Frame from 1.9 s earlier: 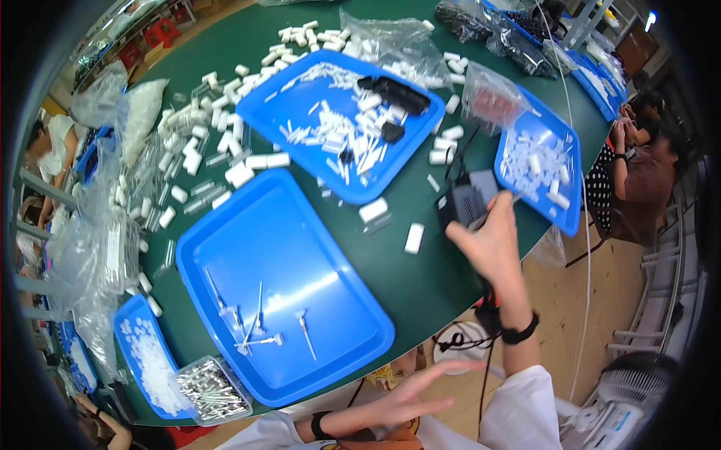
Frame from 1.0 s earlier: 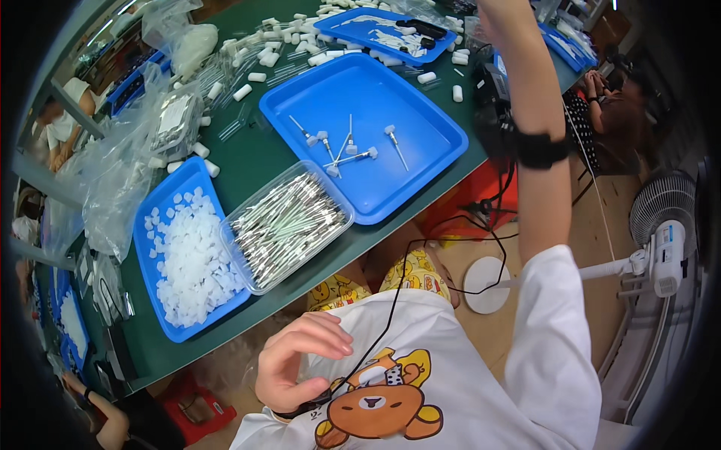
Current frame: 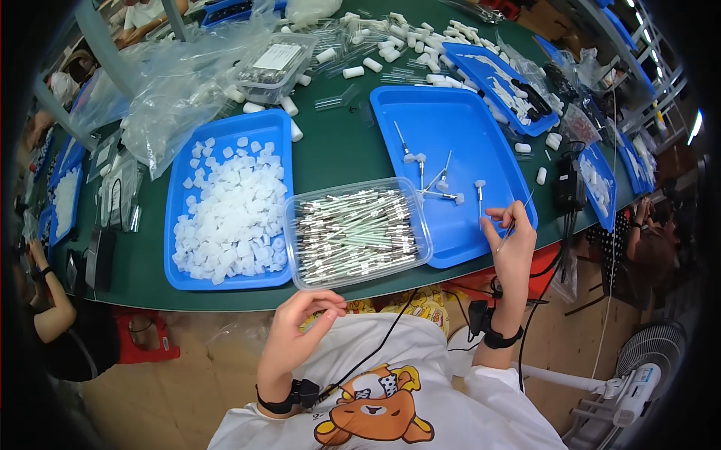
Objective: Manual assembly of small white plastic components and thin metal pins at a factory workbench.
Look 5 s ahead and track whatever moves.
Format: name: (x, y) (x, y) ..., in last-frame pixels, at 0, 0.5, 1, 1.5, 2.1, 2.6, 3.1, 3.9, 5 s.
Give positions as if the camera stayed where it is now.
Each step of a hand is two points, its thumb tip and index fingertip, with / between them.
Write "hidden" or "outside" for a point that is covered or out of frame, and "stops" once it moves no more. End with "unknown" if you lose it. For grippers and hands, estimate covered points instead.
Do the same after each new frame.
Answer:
metal tweezers: (515, 222) (506, 209) (523, 274) (515, 290) (538, 374) (494, 401) (481, 396) (478, 395) (472, 401)
metal pin with white cap: (479, 197) (481, 196) (488, 260) (464, 353) (437, 385) (435, 387) (435, 389) (432, 392) (427, 385)
left hand: (333, 312)/(339, 301) (330, 301)/(338, 298) (432, 327)/(437, 293) (452, 349)/(463, 331) (440, 402)/(463, 363) (436, 410)/(458, 366) (444, 410)/(453, 373) (441, 410)/(452, 377) (436, 393)/(443, 367)
right hand: (490, 220)/(510, 224) (484, 205)/(500, 208) (481, 272)/(515, 278) (524, 333)/(507, 326) (557, 394)/(530, 361) (497, 428)/(500, 396) (488, 421)/(491, 393) (488, 420)/(484, 394) (467, 434)/(478, 393)

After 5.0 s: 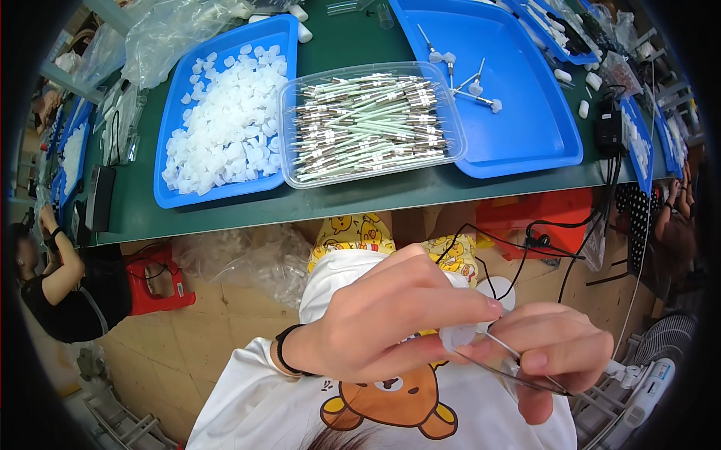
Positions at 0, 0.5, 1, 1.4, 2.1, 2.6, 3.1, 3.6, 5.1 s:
metal tweezers: (523, 369) (505, 372) (500, 366) (485, 340) (490, 332) (489, 327) (505, 366) (510, 359) (551, 292)
metal pin with white cap: (457, 336) (460, 345) (460, 342) (463, 315) (464, 312) (462, 304) (460, 333) (462, 335) (427, 300)
left hand: (466, 351)/(484, 307) (454, 342)/(487, 308) (469, 341)/(478, 293) (450, 307)/(480, 272) (454, 321)/(480, 264) (455, 318)/(472, 263) (469, 357)/(485, 305) (471, 349)/(488, 306) (434, 314)/(431, 311)
right hand: (504, 423)/(536, 356) (474, 405)/(518, 371) (488, 405)/(511, 363) (470, 395)/(498, 354) (476, 388)/(504, 352) (475, 383)/(503, 346) (502, 411)/(528, 367) (480, 392)/(530, 361) (576, 338)/(556, 278)

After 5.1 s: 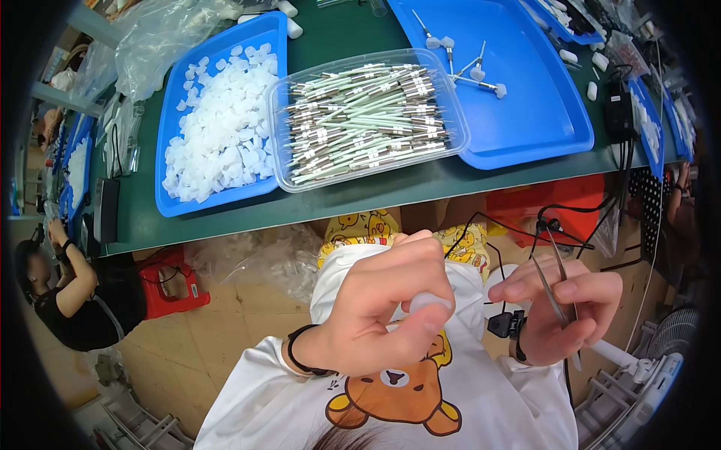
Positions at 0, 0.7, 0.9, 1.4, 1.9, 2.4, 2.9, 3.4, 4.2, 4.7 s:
metal tweezers: (560, 298) (555, 300) (533, 304) (560, 311) (545, 306) (545, 305) (545, 323) (529, 305) (528, 114) (590, 183)
metal pin with white cap: (428, 306) (423, 284) (448, 301) (464, 317) (476, 347) (485, 361) (474, 357) (464, 329) (367, 239) (426, 233)
metal pin with white cap: (484, 85) (484, 85) (484, 85) (484, 85) (484, 85) (484, 85) (484, 85) (484, 85) (490, 78) (577, 125)
left hand: (435, 321)/(433, 317) (363, 240)/(446, 241) (397, 254)/(474, 266) (469, 355)/(491, 293) (474, 366)/(482, 329) (486, 372)/(499, 338) (465, 373)/(487, 335) (461, 353)/(475, 303) (392, 256)/(382, 209) (445, 255)/(448, 212)
right hand: (584, 349)/(565, 283) (471, 337)/(516, 293) (431, 337)/(507, 303) (472, 327)/(536, 328) (468, 342)/(521, 322) (480, 355)/(533, 318) (459, 349)/(515, 340) (453, 339)/(502, 329) (505, 105)/(530, 97) (527, 167)/(573, 175)

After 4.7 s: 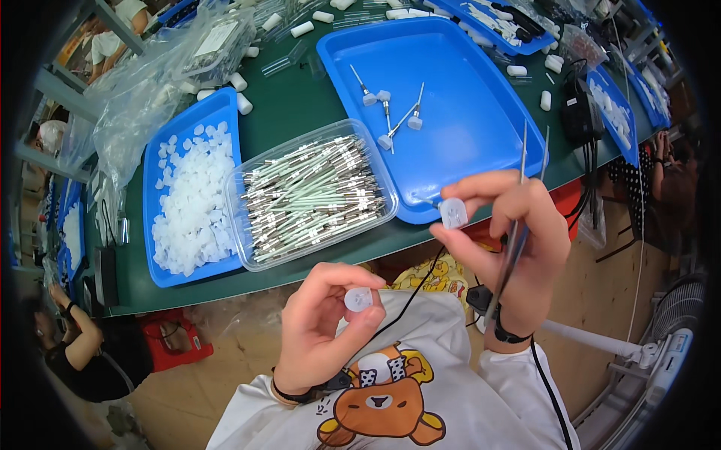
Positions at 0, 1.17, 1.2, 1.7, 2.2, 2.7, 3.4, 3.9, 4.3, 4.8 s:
metal tweezers: (515, 231) (537, 341) (537, 341) (508, 348) (496, 379) (494, 393) (482, 328) (498, 342) (470, 333) (509, 229)
metal pin with white cap: (358, 299) (335, 319) (335, 319) (346, 373) hidden hidden (349, 368) (337, 360) (369, 340) (413, 260)
metal pin with white cap: (453, 213) (417, 320) (416, 320) (422, 372) (407, 414) (408, 421) (412, 336) (379, 336) (416, 301) (491, 166)
left hand: (380, 314)/(374, 281) (374, 333)/(349, 295) (375, 333)/(349, 297) (411, 370)/(410, 342) (394, 370)/(397, 365) (383, 374)/(393, 375) (398, 353)/(408, 338) (370, 338)/(396, 319) (404, 316)/(410, 300) (436, 256)/(436, 228)
right hand: (446, 228)/(494, 228) (436, 350)/(496, 351) (435, 350)/(495, 351) (424, 379)/(474, 357) (393, 418)/(457, 401) (392, 422)/(455, 414) (439, 340)/(459, 331) (436, 347)/(481, 336) (410, 327)/(453, 331) (488, 185)/(508, 212)

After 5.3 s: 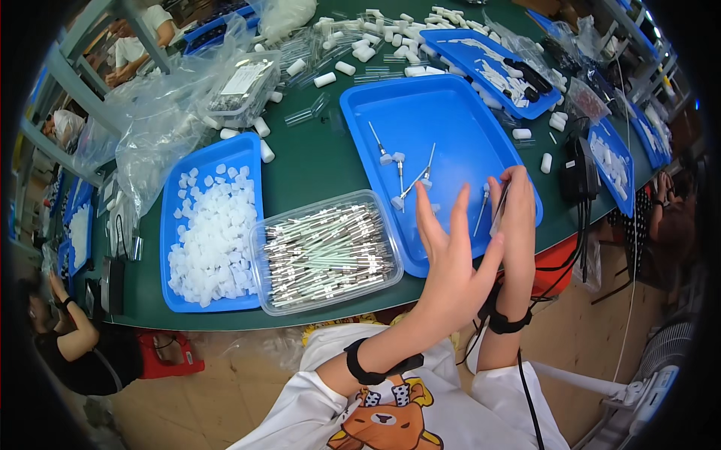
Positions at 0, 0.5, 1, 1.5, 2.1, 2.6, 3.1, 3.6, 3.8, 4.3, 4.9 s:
metal tweezers: (499, 209) (522, 194) (539, 181) stops
metal pin with white cap: (420, 277) (429, 238) stops
metal pin with white cap: (407, 191) (407, 191) (407, 191) (419, 211) (464, 356) (480, 363) (484, 365) (473, 367) (473, 373) (477, 355) (517, 290)
left hand: (492, 242)/(472, 197) (458, 315)/(467, 280) (442, 314)/(452, 284) (436, 313)/(451, 283) stops
right hand: (497, 181)/(506, 182) (543, 181)/(555, 192) (463, 197)/(460, 179) (434, 220)/(425, 197) (474, 343)/(479, 345) (478, 376)/(503, 374) (466, 379)/(505, 395) (480, 361)/(523, 315) (488, 357)/(505, 307) (479, 345)/(490, 290) (517, 270)/(492, 243)

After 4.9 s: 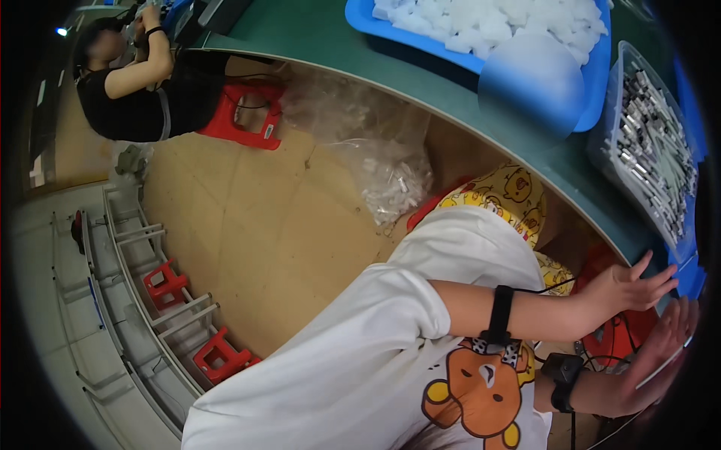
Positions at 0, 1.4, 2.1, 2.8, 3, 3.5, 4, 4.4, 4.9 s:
metal pin with white cap: hidden (664, 302) (674, 266) (678, 237) stops
small white plastic cap: hidden hidden hidden hidden hidden (630, 129) (661, 199) hidden hidden
left hand: (640, 282)/(659, 280) (610, 317)/(635, 303) (611, 315)/(628, 318) (576, 51)/(583, 34) (570, 43)/(575, 26) (623, 148)/(628, 124) (656, 220)/(669, 168) unknown

